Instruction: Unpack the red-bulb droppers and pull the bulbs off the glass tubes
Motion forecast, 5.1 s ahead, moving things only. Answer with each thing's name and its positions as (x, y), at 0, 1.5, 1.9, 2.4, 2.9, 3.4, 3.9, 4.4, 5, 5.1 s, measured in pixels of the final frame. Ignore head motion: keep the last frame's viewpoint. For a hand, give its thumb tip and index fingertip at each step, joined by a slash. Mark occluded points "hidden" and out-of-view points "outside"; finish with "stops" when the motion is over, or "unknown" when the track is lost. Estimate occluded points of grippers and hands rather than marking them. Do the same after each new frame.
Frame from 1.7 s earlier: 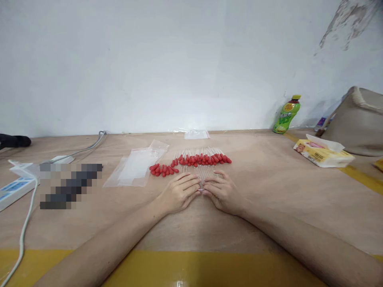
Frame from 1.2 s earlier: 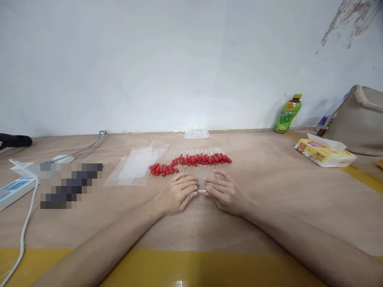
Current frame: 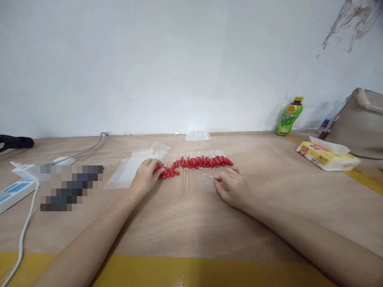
glass dropper tube: (211, 177) (190, 182) hidden hidden hidden hidden hidden hidden hidden hidden
red rubber bulb: hidden hidden (171, 157) (192, 187) (194, 192) (196, 194) (197, 196) (188, 188) (149, 161) (151, 162)
glass dropper tube: hidden hidden (179, 147) (206, 188) (204, 191) (205, 193) (206, 196) (209, 190) (210, 174) (207, 170)
left hand: (162, 168)/(162, 166) (176, 166)/(170, 169) (170, 159)/(169, 161) (189, 191)/(190, 188) (197, 193)/(201, 188) (197, 196)/(202, 192) (196, 198)/(199, 196) (186, 193)/(191, 191) (150, 162)/(148, 154) (151, 163)/(147, 156)
right hand: (217, 179)/(217, 183) (192, 188)/(196, 180) (219, 180)/(217, 173) (206, 192)/(203, 185) (204, 194)/(200, 188) (206, 194)/(202, 193) (207, 199)/(202, 197) (219, 191)/(212, 191) (217, 180)/(211, 176) (212, 177)/(207, 175)

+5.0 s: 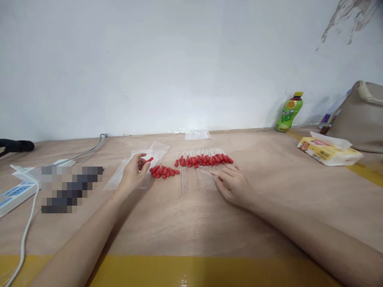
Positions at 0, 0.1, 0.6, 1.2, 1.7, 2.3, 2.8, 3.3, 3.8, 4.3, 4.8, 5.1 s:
glass dropper tube: (209, 172) (207, 168) (188, 179) (190, 180) hidden hidden hidden hidden hidden hidden hidden hidden
red rubber bulb: hidden hidden hidden hidden hidden (195, 186) (197, 188) (198, 190) (199, 191) (199, 192) stops
glass dropper tube: hidden hidden hidden hidden (181, 154) (209, 185) (211, 187) (210, 190) (209, 191) (209, 193) stops
left hand: (150, 162)/(148, 154) (150, 163)/(147, 156) (147, 162)/(147, 163) (171, 160)/(169, 161) (181, 155)/(177, 161) (189, 189)/(190, 187) (193, 191)/(192, 185) (200, 193)/(203, 188) (200, 194)/(206, 188) (198, 194)/(204, 191) (198, 194)/(202, 194) (198, 197)/(201, 195)
right hand: (217, 178)/(211, 175) (212, 175)/(207, 173) (189, 180)/(192, 179) (219, 175)/(221, 179) (220, 178)/(222, 182) (215, 188)/(209, 173) (212, 190)/(208, 186) (209, 194)/(205, 189) (206, 194)/(201, 190) (208, 194)/(204, 193) (210, 195)/(207, 194) (214, 197)/(208, 195)

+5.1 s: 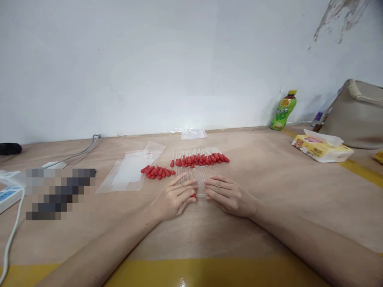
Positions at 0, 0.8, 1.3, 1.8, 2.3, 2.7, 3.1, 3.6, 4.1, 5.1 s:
red rubber bulb: (193, 195) (144, 159) (136, 164) (142, 169) stops
glass dropper tube: (205, 195) (206, 174) (205, 175) (193, 176) (192, 180) hidden hidden hidden hidden hidden
red rubber bulb: (172, 163) (172, 163) (172, 163) (172, 163) (172, 163) (178, 171) (187, 181) (192, 188) (193, 189) (193, 195)
glass dropper tube: (175, 154) (175, 154) (175, 154) (175, 154) (174, 153) (186, 164) (202, 181) (205, 188) (204, 189) (203, 194)
left hand: (194, 198)/(198, 196) (144, 161)/(146, 157) (140, 161)/(143, 160) (149, 164)/(150, 162) (172, 161)/(166, 165) (172, 157)/(167, 160) (184, 184)/(184, 184) (190, 192)/(192, 187) (197, 191)/(200, 186) (194, 196)/(197, 196)
right hand: (211, 198)/(204, 195) (215, 182)/(209, 175) (214, 181)/(206, 175) (194, 178)/(197, 180) (210, 177)/(209, 180) (217, 180)/(214, 180) (210, 187)/(204, 170) (204, 189)/(199, 185) (202, 191)/(198, 184) (206, 195)/(201, 196)

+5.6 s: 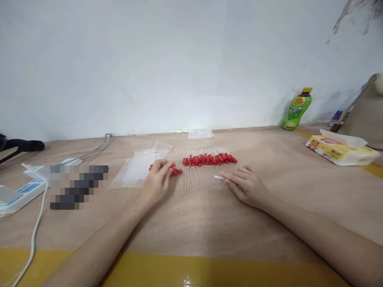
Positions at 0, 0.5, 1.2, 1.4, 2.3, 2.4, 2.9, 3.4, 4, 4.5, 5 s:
red rubber bulb: (172, 166) (151, 160) (154, 165) (156, 166) hidden hidden hidden hidden hidden hidden hidden
glass dropper tube: (223, 178) (206, 169) (193, 179) (194, 180) hidden hidden hidden hidden hidden hidden hidden
red rubber bulb: hidden hidden hidden hidden (180, 159) (183, 166) (201, 186) (203, 188) (204, 190) (204, 192) (204, 193)
glass dropper tube: hidden hidden hidden hidden (189, 150) (196, 159) (215, 186) (215, 188) (215, 190) (214, 192) (215, 193)
left hand: (170, 170)/(175, 163) (151, 162)/(149, 159) (156, 163)/(156, 163) (151, 160)/(153, 160) (179, 162)/(178, 162) (181, 169)/(182, 167) (196, 187)/(200, 183) (205, 192)/(209, 187) (206, 191)/(210, 187) (206, 192)/(209, 191) (205, 194)/(208, 194)
right hand: (229, 180)/(223, 175) (210, 172)/(205, 171) (193, 180)/(201, 179) (210, 178)/(214, 177) (227, 177)/(224, 174) (226, 178)/(222, 169) (217, 188)/(212, 184) (213, 191)/(208, 186) (212, 191)/(207, 189) (214, 194)/(210, 194) (219, 196)/(211, 193)

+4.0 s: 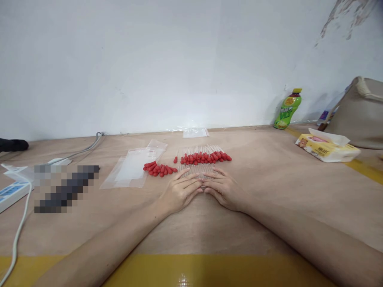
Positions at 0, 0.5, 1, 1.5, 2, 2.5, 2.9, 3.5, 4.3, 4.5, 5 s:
red rubber bulb: (198, 188) (198, 190) (198, 191) (177, 171) (150, 159) (150, 163) (153, 165) hidden hidden hidden hidden
glass dropper tube: (209, 188) (208, 190) (209, 191) (218, 173) (195, 167) (187, 178) hidden hidden hidden hidden hidden
red rubber bulb: (175, 160) (175, 160) (175, 160) (175, 160) (175, 160) (175, 160) (175, 160) (176, 158) (192, 186) (192, 185) (196, 188)
glass dropper tube: (178, 151) (178, 151) (178, 151) (178, 151) (178, 151) (178, 151) (178, 151) (178, 150) (207, 185) (206, 185) (207, 188)
left hand: (200, 189)/(204, 186) (201, 191)/(203, 190) (199, 192)/(202, 192) (176, 175)/(180, 170) (151, 161)/(147, 158) (154, 165)/(150, 164) (152, 159)/(152, 160) (177, 161)/(171, 163) (190, 189)/(190, 185) (194, 190)/(196, 177) (198, 191)/(202, 185)
right hand: (206, 190)/(201, 188) (208, 192)/(204, 192) (213, 194)/(205, 192) (223, 175)/(217, 169) (201, 170)/(198, 170) (186, 178)/(192, 178) (210, 180)/(213, 179) (224, 177)/(224, 179) (211, 188)/(205, 181) (209, 187)/(205, 184) (207, 191)/(200, 185)

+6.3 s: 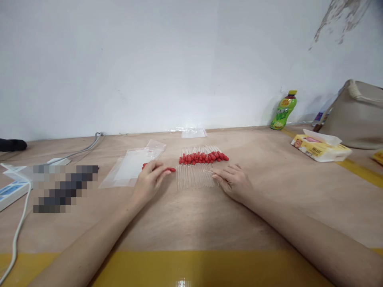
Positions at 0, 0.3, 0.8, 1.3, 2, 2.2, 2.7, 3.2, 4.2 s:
red rubber bulb: (170, 169) (146, 158) (153, 167) hidden hidden hidden hidden hidden hidden
red rubber bulb: hidden hidden hidden hidden (180, 159) (176, 161) (191, 180) (195, 185) (197, 190)
glass dropper tube: hidden hidden hidden hidden (181, 150) (178, 151) (206, 170) (209, 184) (208, 189)
left hand: (168, 172)/(171, 169) (148, 161)/(148, 153) (162, 168)/(162, 166) (166, 166)/(166, 163) (183, 154)/(179, 159) (178, 152)/(176, 157) (188, 182)/(187, 185) (193, 190)/(194, 184) (199, 192)/(200, 190)
right hand: (216, 176)/(211, 172) (216, 174)/(212, 172) (209, 179)/(207, 174) (212, 175)/(211, 168) (221, 164)/(219, 165) (219, 167)/(216, 166) (220, 166)/(217, 166) (209, 186)/(205, 186) (210, 192)/(205, 194)

